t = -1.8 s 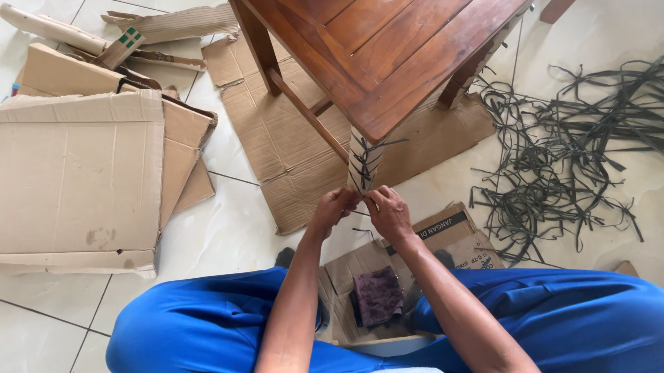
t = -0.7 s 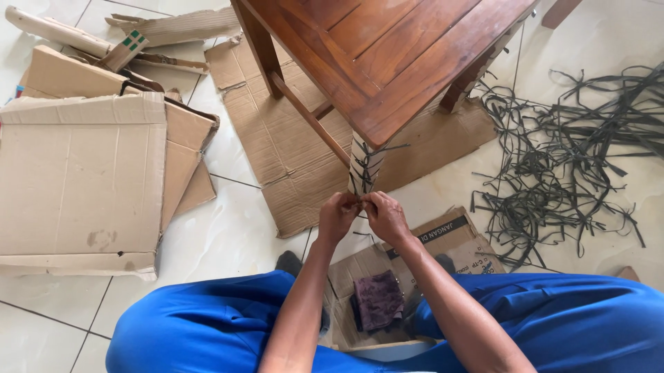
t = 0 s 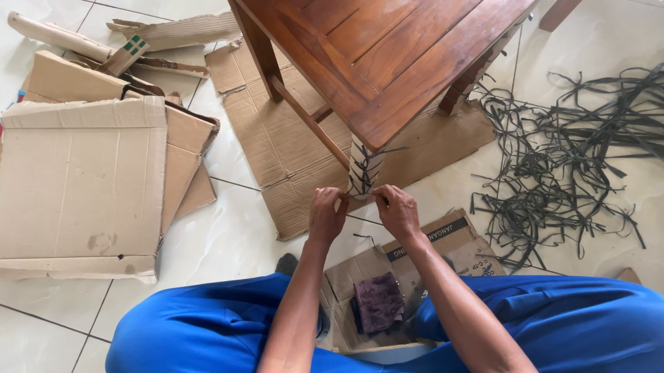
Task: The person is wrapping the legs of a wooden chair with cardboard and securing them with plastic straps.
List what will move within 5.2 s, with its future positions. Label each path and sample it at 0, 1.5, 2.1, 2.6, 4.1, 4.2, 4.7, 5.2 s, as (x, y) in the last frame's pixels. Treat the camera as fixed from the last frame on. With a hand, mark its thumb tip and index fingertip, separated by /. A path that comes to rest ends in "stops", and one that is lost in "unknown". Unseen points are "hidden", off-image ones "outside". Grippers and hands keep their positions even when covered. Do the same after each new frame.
right hand: (376, 197)/(372, 194) (381, 197)/(380, 193) (374, 204)/(372, 200) (361, 205)/(354, 201) (366, 204)/(367, 198) (364, 206)/(364, 200) (361, 206)/(359, 203) (360, 209)/(359, 206)

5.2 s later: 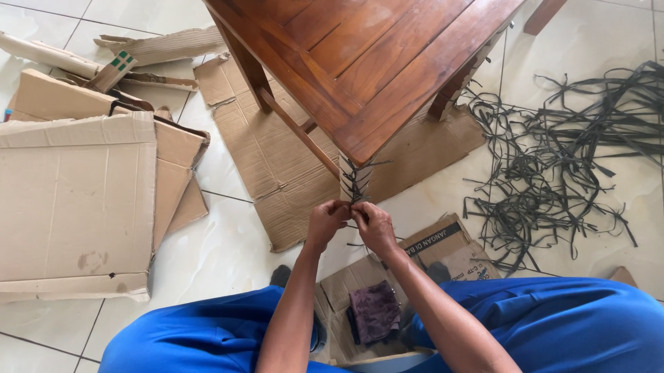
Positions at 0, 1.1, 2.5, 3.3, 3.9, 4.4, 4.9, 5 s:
left hand: (348, 210)/(349, 205) (348, 207)/(348, 207) (358, 204)/(354, 207) (353, 201)/(352, 207) (355, 201)/(348, 205) (361, 199)/(352, 204) (363, 228)/(356, 229) (362, 235)/(357, 235)
right hand: (353, 214)/(351, 211) (355, 214)/(350, 207) (359, 218)/(362, 219) (356, 223)/(357, 224) (355, 223)/(358, 226) (393, 230)/(393, 230) (449, 223)/(455, 212) (451, 221)/(453, 211)

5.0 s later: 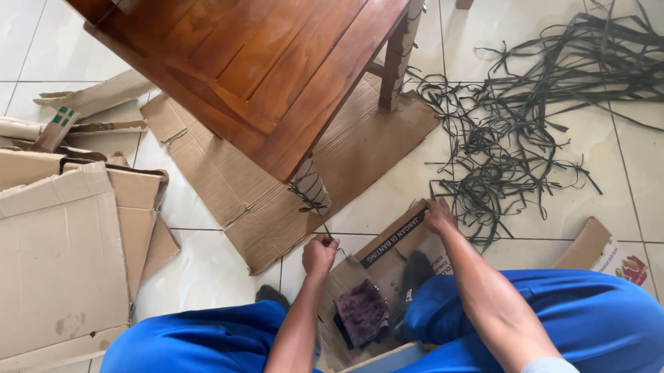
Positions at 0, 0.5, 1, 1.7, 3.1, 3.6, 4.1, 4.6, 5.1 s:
black plastic strap: (435, 189) (416, 182) (358, 220) (357, 220) (344, 198) (332, 222) (329, 224) (326, 221) (326, 218)
left hand: (337, 242)/(334, 243) (347, 245)/(346, 245) (345, 240)/(337, 235) (350, 257)/(350, 257) (308, 204)/(309, 198) (316, 224)/(318, 226) (329, 223)/(328, 226) stops
right hand: (426, 210)/(427, 199) (407, 215)/(403, 202) (350, 269)/(341, 265) (359, 224)/(352, 227) (332, 191)/(333, 194) (339, 223)/(338, 225) (328, 236)/(328, 236) (326, 223)/(326, 220) (324, 223)/(325, 223)

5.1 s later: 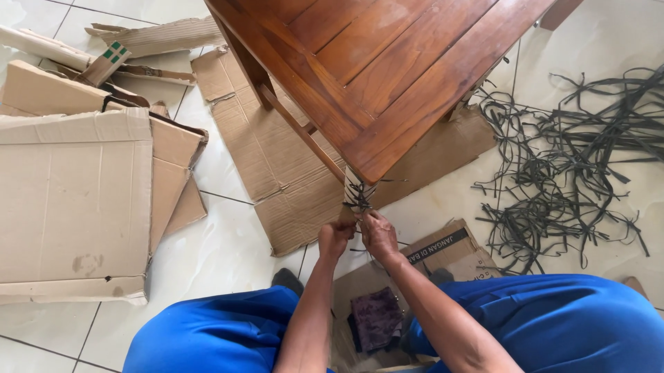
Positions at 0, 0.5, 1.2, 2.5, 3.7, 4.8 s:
left hand: (357, 225)/(356, 228) (339, 212)/(347, 217) (356, 220)/(354, 214) (340, 205)/(340, 205) (352, 208)/(353, 217) (348, 209)/(350, 210)
right hand: (359, 222)/(360, 222) (359, 220)/(363, 224) (359, 218)/(358, 217) (372, 213)/(372, 211) (356, 213)/(355, 212) (355, 210)/(354, 209)

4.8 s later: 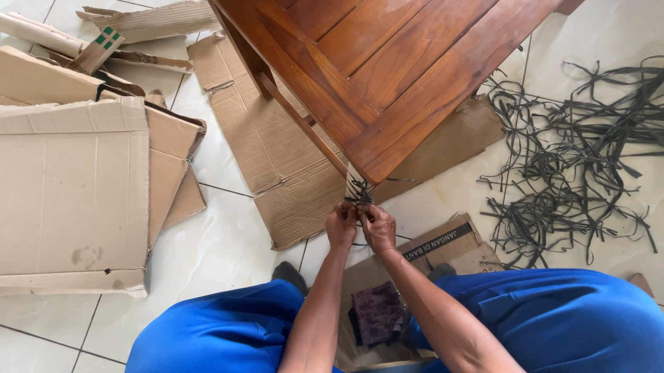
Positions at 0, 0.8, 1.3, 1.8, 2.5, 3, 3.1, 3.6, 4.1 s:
left hand: (353, 209)/(354, 209) (354, 216)/(355, 210) (353, 214)/(358, 211) (349, 208)/(350, 206) (359, 212)/(358, 215) (358, 210)/(357, 215) (358, 210)/(357, 215) (360, 221)/(359, 217) (311, 180)/(314, 175)
right hand: (360, 211)/(358, 209) (361, 212)/(358, 212) (363, 214)/(358, 213) (361, 219)/(360, 215) (366, 221)/(366, 223) (363, 229)/(362, 230) (363, 231)/(362, 232) (373, 234)/(373, 235) (439, 153)/(437, 139)

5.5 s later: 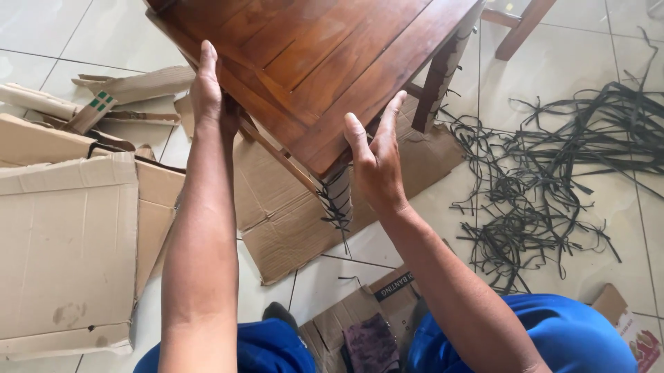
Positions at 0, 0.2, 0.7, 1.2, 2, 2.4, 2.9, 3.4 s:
wooden chair: (324, 68) (326, 70) (321, 71) (324, 54) (308, 79) (301, 85) (310, 91) (314, 99)
black plastic strap: (339, 223) (337, 222) (328, 216) (362, 205) (412, 203) (410, 215) (413, 213) hidden
black plastic strap: (336, 212) (334, 214) (324, 208) (362, 195) (423, 196) (419, 205) (423, 203) hidden
flat creased brown cardboard sheet: (301, 197) (301, 197) (301, 197) (313, 179) (318, 210) (318, 218) stops
left hand: (202, 48)/(214, 46) (211, 55)/(221, 51) (214, 51)/(223, 46) (245, 58)/(254, 53) (292, 135)/(298, 133) (299, 150)/(299, 157) (317, 155)/(310, 160) (298, 238)/(297, 239)
right hand: (351, 122)/(401, 94) (360, 129)/(404, 105) (352, 135)/(400, 108) (404, 98)/(435, 67) (443, 65)/(441, 42) (449, 97)/(447, 87) (463, 86)/(464, 84) (364, 162)/(351, 148)

